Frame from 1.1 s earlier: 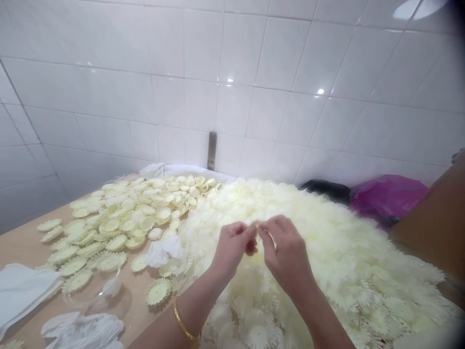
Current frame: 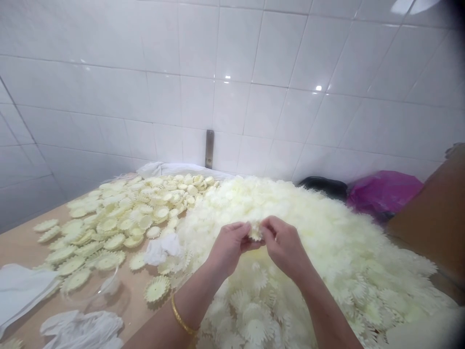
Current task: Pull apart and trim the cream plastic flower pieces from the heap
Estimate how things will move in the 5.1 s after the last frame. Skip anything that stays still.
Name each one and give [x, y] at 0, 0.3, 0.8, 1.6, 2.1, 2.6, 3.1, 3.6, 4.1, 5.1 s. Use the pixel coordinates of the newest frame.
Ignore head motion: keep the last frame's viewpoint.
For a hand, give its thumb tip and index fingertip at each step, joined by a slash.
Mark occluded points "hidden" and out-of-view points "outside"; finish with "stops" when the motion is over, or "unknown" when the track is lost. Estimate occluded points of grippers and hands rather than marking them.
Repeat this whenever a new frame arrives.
small stack of cream plastic flower pieces: [256, 233] [256, 230] [254, 234] [248, 232] [252, 234] [253, 230] [247, 227] [248, 228] [254, 236] [251, 242]
left hand: [255, 223]/[258, 231] [257, 225]/[258, 222] [257, 223]/[261, 225] [249, 223]/[253, 227] [253, 221]/[256, 233] [256, 229]/[256, 229] [259, 230]/[256, 229] [259, 230]/[259, 222] [259, 243]/[262, 226] [259, 222]/[262, 235]
right hand: [265, 228]/[264, 237] [263, 224]/[264, 232] [262, 226]/[264, 232] [257, 231]/[253, 237] [261, 235]/[257, 241] [259, 225]/[260, 231] [255, 228]/[255, 238] [267, 216]/[273, 231] [299, 206]/[301, 218] [264, 228]/[267, 240]

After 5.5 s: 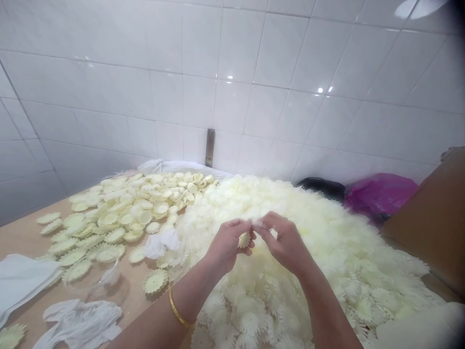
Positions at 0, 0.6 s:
right hand: [259, 227]/[257, 237] [267, 219]/[261, 221]

